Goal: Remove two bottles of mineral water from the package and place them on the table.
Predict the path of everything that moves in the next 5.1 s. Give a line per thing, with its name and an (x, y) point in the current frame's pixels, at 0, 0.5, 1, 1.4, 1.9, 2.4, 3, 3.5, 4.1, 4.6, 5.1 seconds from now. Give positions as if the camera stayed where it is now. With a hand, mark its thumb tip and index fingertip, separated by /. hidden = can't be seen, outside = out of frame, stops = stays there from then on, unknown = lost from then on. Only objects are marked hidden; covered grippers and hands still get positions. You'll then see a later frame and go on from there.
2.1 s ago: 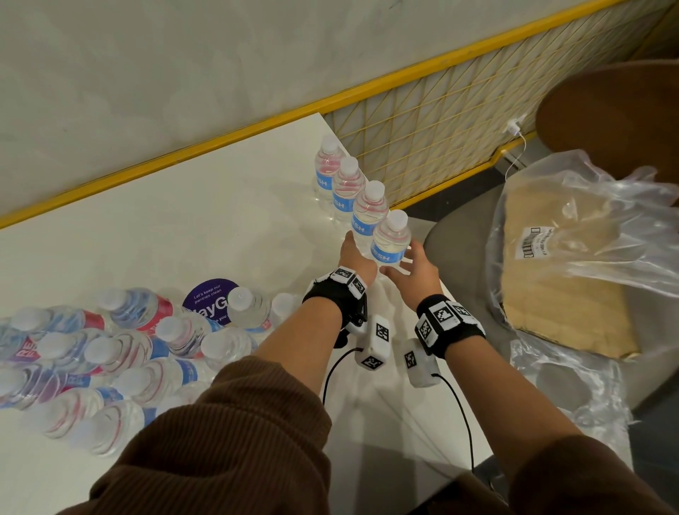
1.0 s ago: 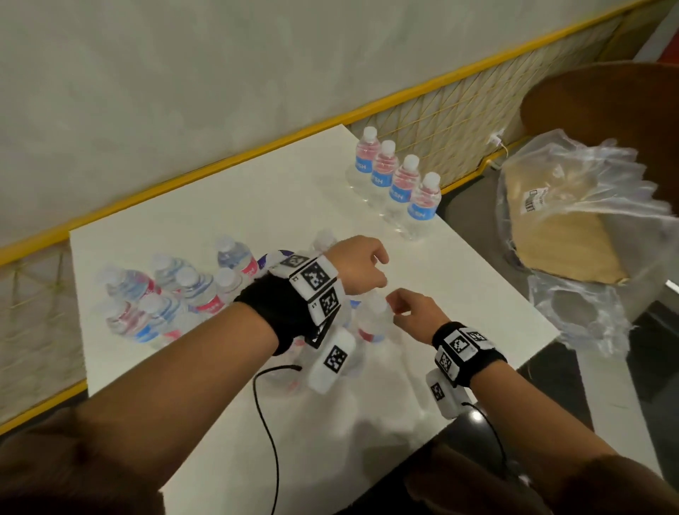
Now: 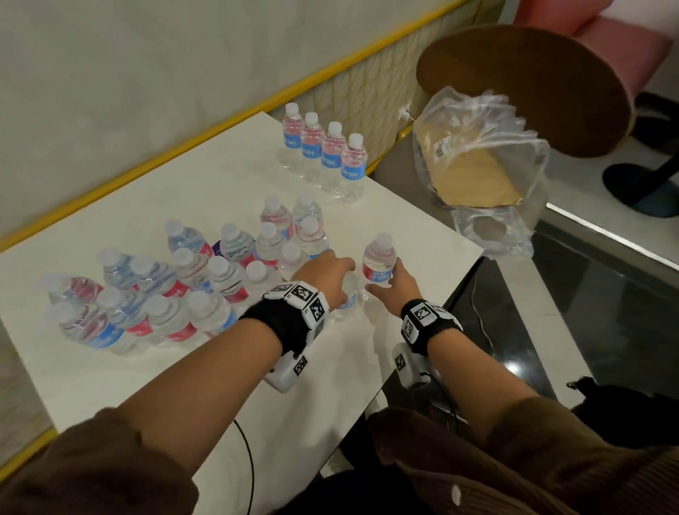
small water bottle: (346, 292) (386, 227) (375, 199) (373, 193) (372, 193) (376, 186) (370, 191) stops
small water bottle: (379, 265) (412, 233) (404, 203) (403, 208) (404, 207) (407, 207) (412, 208) (407, 203) (403, 199) (398, 194) (400, 193)
left hand: (344, 296)/(352, 264) (392, 228)/(383, 206) (389, 212)/(358, 195) (383, 207)/(360, 187) (378, 209)/(357, 186) (384, 201)/(362, 179) (381, 205)/(358, 193) (375, 207)/(355, 198) (379, 208)/(354, 201) (376, 208)/(354, 200) (372, 206)/(355, 194)
right hand: (368, 286)/(381, 262) (399, 253)/(415, 232) (393, 223)/(412, 205) (387, 231)/(403, 214) (392, 230)/(407, 212) (393, 229)/(410, 215) (397, 230)/(414, 216) (393, 226)/(409, 212) (390, 223)/(406, 210) (386, 220)/(400, 204) (386, 215)/(402, 203)

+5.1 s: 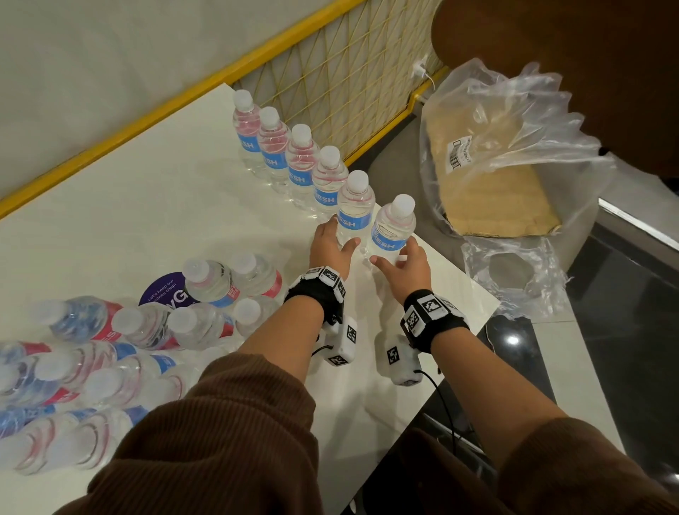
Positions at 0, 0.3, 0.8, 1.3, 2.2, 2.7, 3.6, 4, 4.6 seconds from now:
small water bottle: hidden hidden hidden hidden (287, 241) (245, 199) (248, 167) (247, 169) (239, 163)
small water bottle: hidden hidden hidden hidden (324, 265) (281, 220) (281, 205) (280, 202) (270, 194)
left hand: (356, 238)/(335, 217) (360, 238)/(336, 219) (357, 242)/(333, 220) (294, 231)/(284, 212) (286, 211)/(271, 211) (244, 160)/(219, 168) (264, 179)/(241, 159) (261, 174)/(240, 166) (247, 184)/(215, 159)
right hand: (373, 254)/(397, 234) (371, 255)/(394, 234) (369, 258)/(397, 236) (293, 340)/(294, 304) (315, 286)/(332, 246) (276, 241)/(294, 204) (283, 229)/(301, 198) (278, 224)/(297, 199) (278, 245)/(291, 227)

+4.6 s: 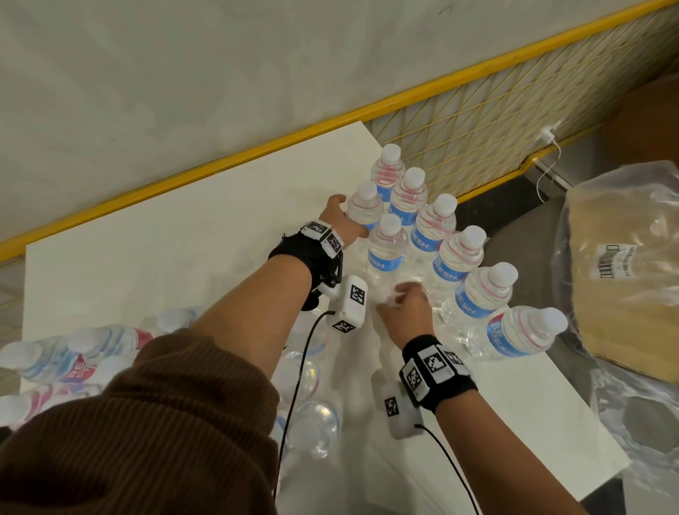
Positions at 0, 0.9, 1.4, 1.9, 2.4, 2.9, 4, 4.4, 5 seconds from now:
small water bottle: (365, 211) (364, 211) (365, 210) (365, 212) (358, 204) (355, 200) (354, 194) stops
small water bottle: (387, 250) (387, 250) (387, 250) (387, 250) (382, 247) (378, 237) (375, 225) stops
left hand: (367, 234)/(342, 200) (367, 225)/(353, 204) (370, 226)/(352, 206) (373, 231)/(351, 213) (361, 229)/(342, 212) (361, 223)/(337, 198) (352, 218)/(335, 196) (354, 217)/(337, 195) (349, 233)/(336, 219)

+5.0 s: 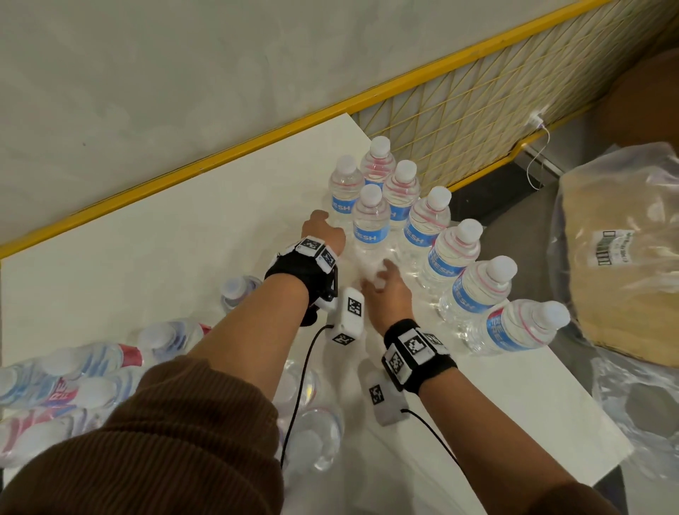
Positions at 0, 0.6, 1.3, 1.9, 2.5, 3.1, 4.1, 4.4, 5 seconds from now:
small water bottle: hidden hidden (339, 414) (400, 320) (392, 304) (371, 284) (385, 253) (386, 248) (388, 246)
small water bottle: hidden (320, 438) (386, 401) (434, 335) (428, 330) (422, 302) (416, 282) (415, 277) (416, 276)
left hand: (340, 231)/(327, 217) (339, 329)/(326, 309) (351, 370)/(338, 343) (402, 323)/(389, 287) (407, 318)/(378, 296) (386, 318)/(354, 283) (385, 289)/(371, 269) (387, 283)/(366, 267) (386, 282)/(373, 271)
right hand: (364, 279)/(382, 259) (341, 456)/(323, 397) (369, 419)/(398, 365) (425, 361)/(449, 315) (414, 357)/(435, 325) (409, 327)/(437, 300) (402, 308)/(428, 296) (401, 303)/(428, 291) (401, 300)/(429, 292)

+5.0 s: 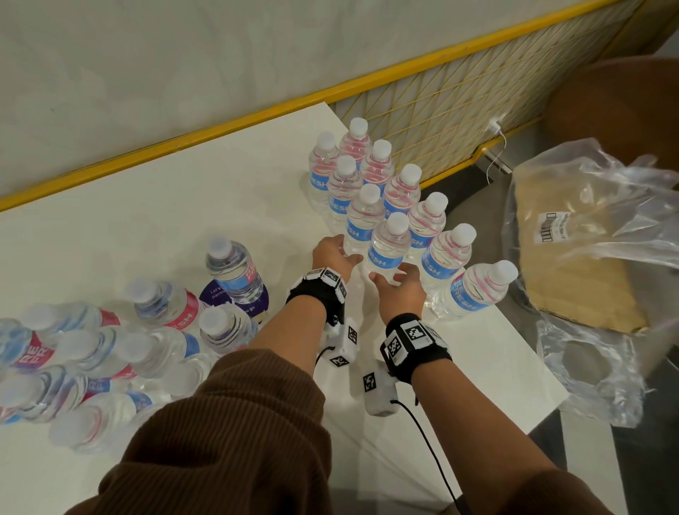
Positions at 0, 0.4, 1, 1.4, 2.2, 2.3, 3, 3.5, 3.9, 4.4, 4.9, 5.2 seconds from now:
small water bottle: hidden hidden hidden hidden (324, 377) (358, 352) (395, 294) (390, 298) (387, 307) (391, 307) (405, 284) (411, 280)
small water bottle: hidden hidden (232, 457) (232, 457) (358, 389) (389, 367) (429, 317) (429, 317) (430, 316) (435, 316) (442, 324) (444, 320)
left hand: (361, 255)/(349, 246) (360, 260)/(346, 248) (320, 313)/(309, 284) (275, 428)/(280, 371) (353, 356)/(328, 354) (382, 339)/(360, 327) (402, 324)/(383, 286) (401, 337)/(376, 301) (385, 348)/(366, 306) (403, 349)/(372, 304) (398, 322)/(377, 295) (397, 312)/(381, 287)
right hand: (375, 271)/(400, 264) (375, 275)/(401, 267) (282, 408)/(274, 402) (239, 498)/(243, 455) (335, 422)/(372, 390) (372, 394)/(402, 365) (413, 349)/(438, 320) (411, 342)/(441, 326) (410, 341)/(437, 316) (409, 339)/(434, 318) (417, 345)/(450, 326) (423, 341)/(453, 324)

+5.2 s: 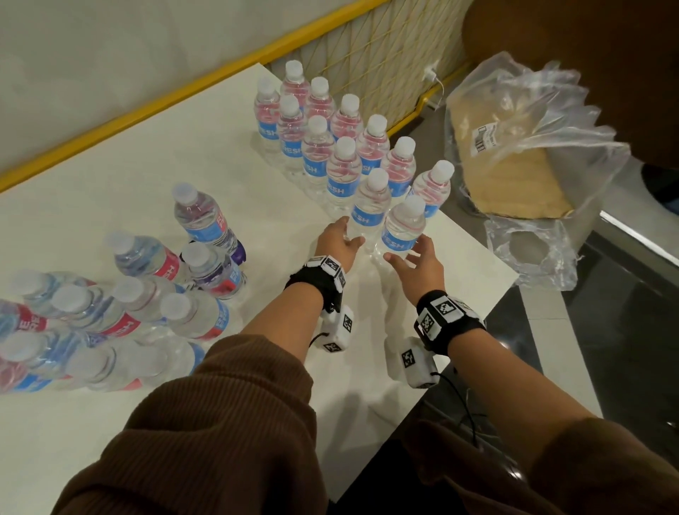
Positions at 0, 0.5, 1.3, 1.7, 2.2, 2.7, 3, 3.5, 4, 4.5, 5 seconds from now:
small water bottle: (197, 315) (197, 315) (197, 315) (197, 315) (197, 315) (205, 343) (245, 320) (265, 204) (256, 192) (256, 186) (266, 176)
small water bottle: hidden hidden hidden hidden (207, 330) (210, 322) (285, 284) (312, 232) (286, 193) stops
left hand: (364, 236)/(346, 220) (366, 231)/(346, 217) (365, 230)/(345, 221) (339, 247)/(332, 236) (184, 299)/(176, 279) (182, 393)/(183, 334) (227, 355)/(231, 305) (272, 206)/(237, 177) (264, 204)/(230, 189) (255, 212)/(229, 188) (268, 199)/(232, 178)
right hand: (389, 252)/(413, 235) (383, 251)/(409, 233) (378, 245)/(407, 237) (334, 293)/(349, 287) (198, 342)/(206, 294) (199, 330)/(206, 281) (281, 285)/(291, 243) (304, 254)/(327, 214) (286, 217)/(301, 188) (281, 218)/(293, 186) (285, 219)/(295, 192)

